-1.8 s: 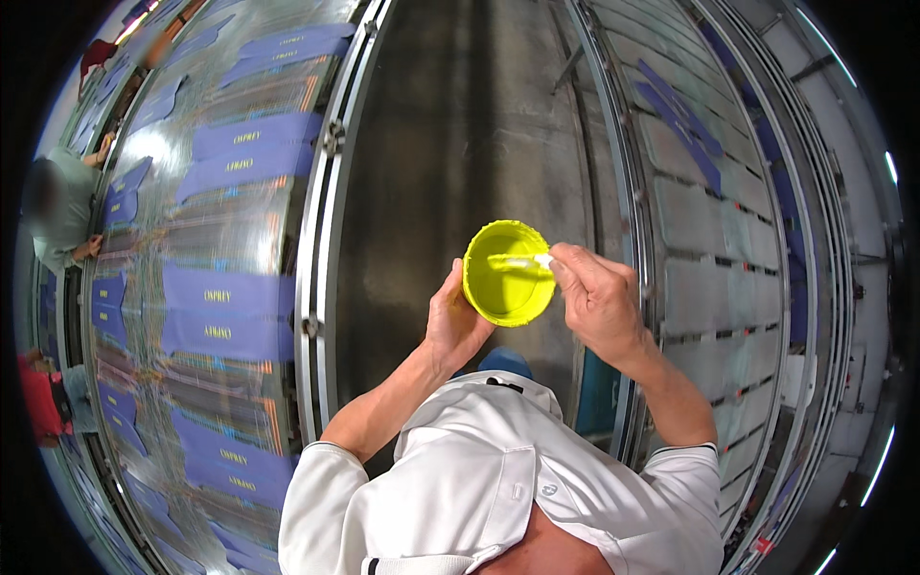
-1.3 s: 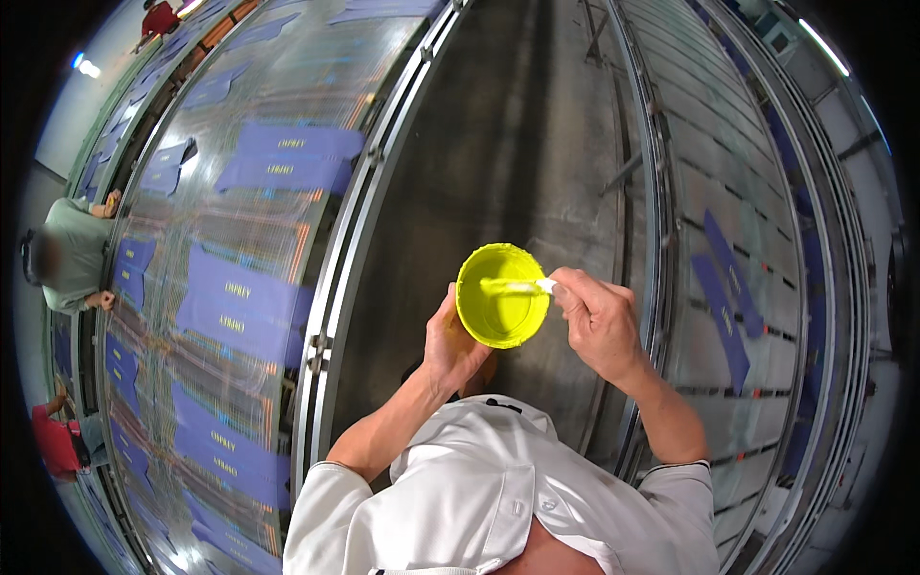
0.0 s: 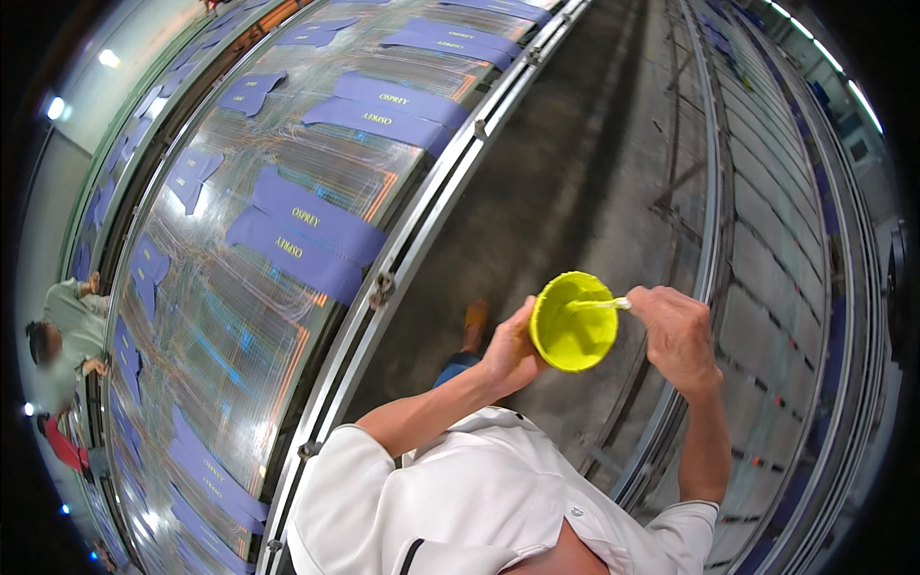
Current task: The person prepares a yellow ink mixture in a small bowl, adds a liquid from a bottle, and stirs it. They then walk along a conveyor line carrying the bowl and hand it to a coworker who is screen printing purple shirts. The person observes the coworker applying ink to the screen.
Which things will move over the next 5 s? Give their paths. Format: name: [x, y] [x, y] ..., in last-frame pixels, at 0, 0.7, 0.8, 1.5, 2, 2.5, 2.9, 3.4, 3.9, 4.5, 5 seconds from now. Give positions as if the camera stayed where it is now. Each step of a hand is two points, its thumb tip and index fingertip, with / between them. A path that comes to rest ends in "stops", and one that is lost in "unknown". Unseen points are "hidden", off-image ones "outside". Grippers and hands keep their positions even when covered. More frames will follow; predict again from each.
small yellow ink bowl: [574, 321] [625, 99] [630, 88] [655, 38] [651, 13] [647, 1] outside outside outside stops
white stirring spatula: [604, 305] [654, 89] [654, 86] [664, 19] [659, 5] outside outside outside outside stops
left hand: [530, 294]/[564, 295] [597, 81]/[617, 89] [604, 73]/[622, 79] [637, 28]/[650, 34] [637, 5]/[648, 11] outside outside outside outside stops
right hand: [645, 309]/[636, 297] [668, 93]/[667, 90] [668, 86]/[665, 87] [674, 23]/[673, 20] [667, 6]/[666, 7] outside outside outside outside stops

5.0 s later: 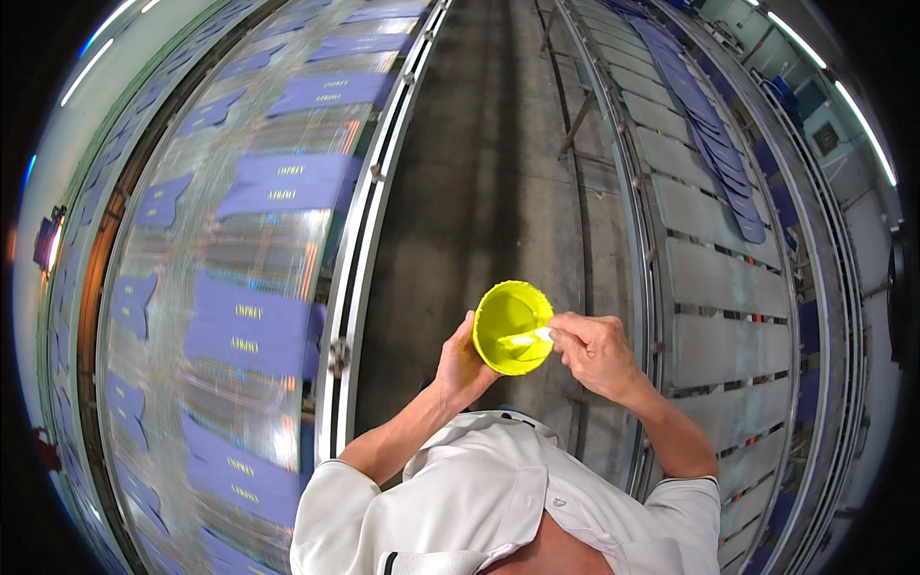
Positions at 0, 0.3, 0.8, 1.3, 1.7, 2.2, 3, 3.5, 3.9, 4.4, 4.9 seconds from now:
small yellow ink bowl: [513, 328] [513, 193] [518, 90] [520, 36] [511, 15] [513, 1] outside outside outside stops
white stirring spatula: [532, 336] [544, 170] [540, 65] [530, 16] outside outside outside outside outside stops
left hand: [470, 310]/[505, 307] [474, 181]/[504, 180] [491, 84]/[509, 84] [498, 31]/[513, 34] [493, 12]/[505, 14] outside outside outside outside stops
right hand: [553, 334]/[549, 327] [569, 171]/[563, 166] [557, 66]/[556, 65] [545, 17]/[543, 15] outside outside outside outside outside stops

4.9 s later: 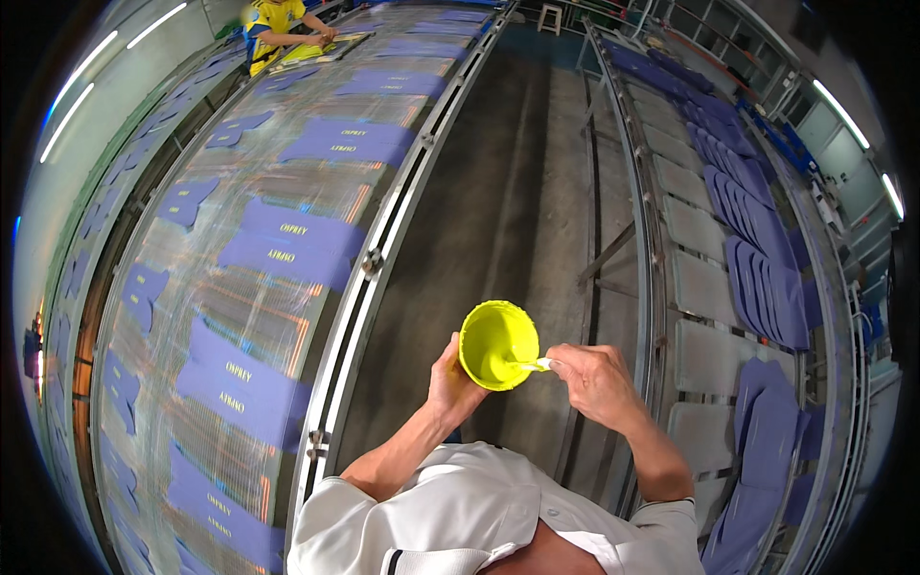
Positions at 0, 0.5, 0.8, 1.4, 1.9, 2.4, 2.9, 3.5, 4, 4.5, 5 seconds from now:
small yellow ink bowl: [499, 345] [512, 197] [516, 166] [517, 121] [496, 100] [492, 93] [504, 80] [501, 72] [497, 76] [487, 79] [468, 83]
white stirring spatula: [535, 365] [541, 185] [526, 135] [522, 91] [501, 82] [503, 80] [520, 68] [497, 41] [500, 45] [496, 55] [485, 62]
left hand: [456, 332]/[489, 325] [476, 186]/[504, 186] [483, 156]/[507, 157] [486, 117]/[506, 115] [469, 97]/[487, 96] [467, 93]/[483, 90] [480, 79]/[495, 76] [477, 71]/[493, 69] [473, 74]/[488, 73] [462, 80]/[480, 78] [447, 88]/[459, 81]
right hand: [558, 360]/[550, 351] [563, 182]/[559, 182] [545, 137]/[540, 131] [541, 91]/[535, 87] [518, 78]/[512, 76] [515, 78]/[510, 76] [531, 64]/[528, 65] [503, 35]/[506, 37] [512, 41]/[507, 39] [510, 50]/[503, 50] [490, 49]/[485, 53]

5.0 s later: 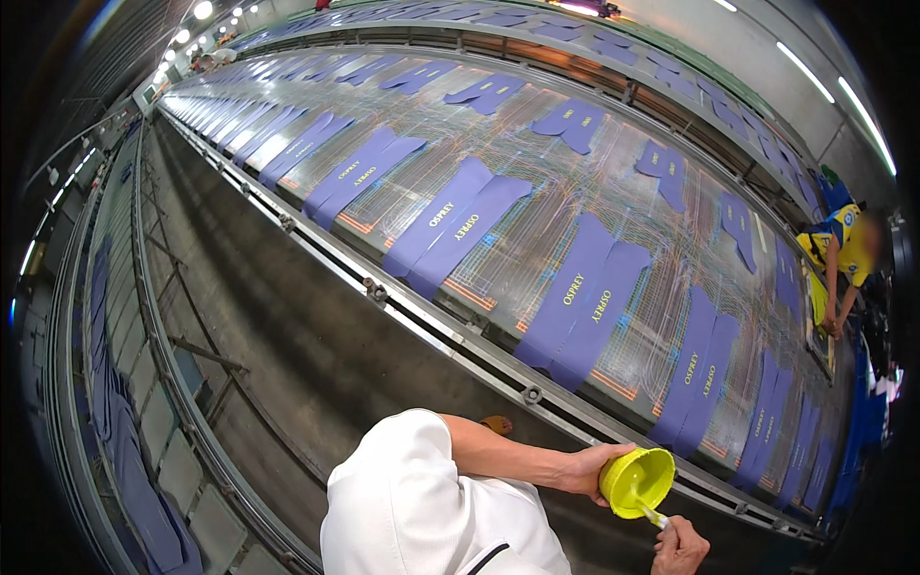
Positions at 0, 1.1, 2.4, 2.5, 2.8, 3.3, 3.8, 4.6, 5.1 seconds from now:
small yellow ink bowl: [637, 482] [635, 450] [640, 472] [639, 472] [638, 483] [635, 488] [624, 491] [632, 530] [625, 545]
white stirring spatula: [651, 515] [658, 470] [649, 503] [645, 506] [656, 490] [653, 497] [640, 508] [662, 552] [662, 559]
left hand: [634, 446]/[647, 469] [624, 415]/[640, 439] [634, 434]/[646, 461] [635, 436]/[646, 462] [635, 443]/[646, 469] [634, 447]/[643, 477] [631, 448]/[642, 473] [645, 492]/[648, 516] [644, 507]/[642, 531]
right hand: [674, 526]/[671, 517] [681, 482]/[680, 472] [673, 517]/[673, 508] [670, 519]/[668, 511] [674, 506]/[676, 498] [666, 519]/[665, 510] [652, 531]/[658, 524] outside/[658, 574] outside

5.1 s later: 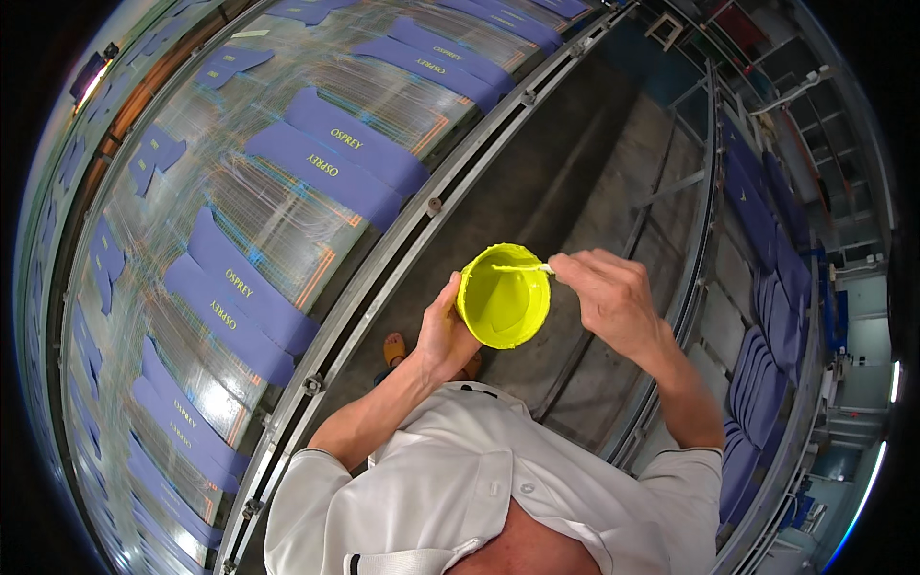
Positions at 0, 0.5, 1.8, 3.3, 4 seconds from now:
small yellow ink bowl: [503, 295] [505, 291] [507, 291] [519, 296] [533, 306]
white stirring spatula: [528, 267] [543, 299] [543, 305] [570, 311] [564, 311]
left hand: [452, 271]/[489, 268] [457, 271]/[494, 266] [465, 268]/[504, 266] [476, 269]/[515, 270] [491, 278]/[528, 281]
right hand: [573, 275]/[559, 260] [588, 300]/[578, 302] [572, 303]/[567, 302] [599, 319]/[592, 310] [601, 316]/[593, 307]

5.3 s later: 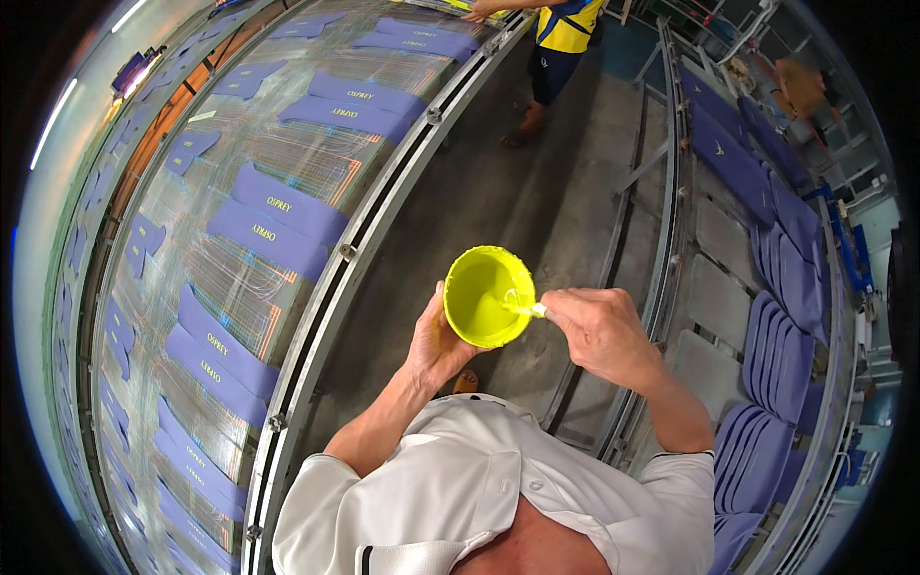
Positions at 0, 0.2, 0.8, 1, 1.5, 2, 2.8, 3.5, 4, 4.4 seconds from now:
small yellow ink bowl: [489, 296] [494, 279] [496, 174] [497, 145] [524, 101] [529, 93] [510, 86] [499, 89] [505, 80] [503, 46]
white stirring spatula: [526, 309] [512, 267] [508, 151] [516, 111] [551, 72] [548, 68] [525, 57] [513, 60] [524, 51] [524, 9]
left hand: [437, 281]/[479, 275] [444, 260]/[484, 256] [456, 153]/[493, 160] [457, 129]/[492, 136] [489, 91]/[515, 95] [496, 83]/[519, 87] [477, 78]/[499, 81] [466, 85]/[487, 85] [473, 77]/[495, 75] [472, 41]/[494, 41]
right hand: [555, 309]/[551, 304] [548, 273]/[546, 268] [542, 149]/[536, 143] [545, 115]/[538, 109] [574, 77]/[571, 72] [568, 69]/[565, 65] [544, 58]/[540, 54] [534, 59]/[527, 52] [547, 50]/[543, 44] [552, 12]/[541, 3]

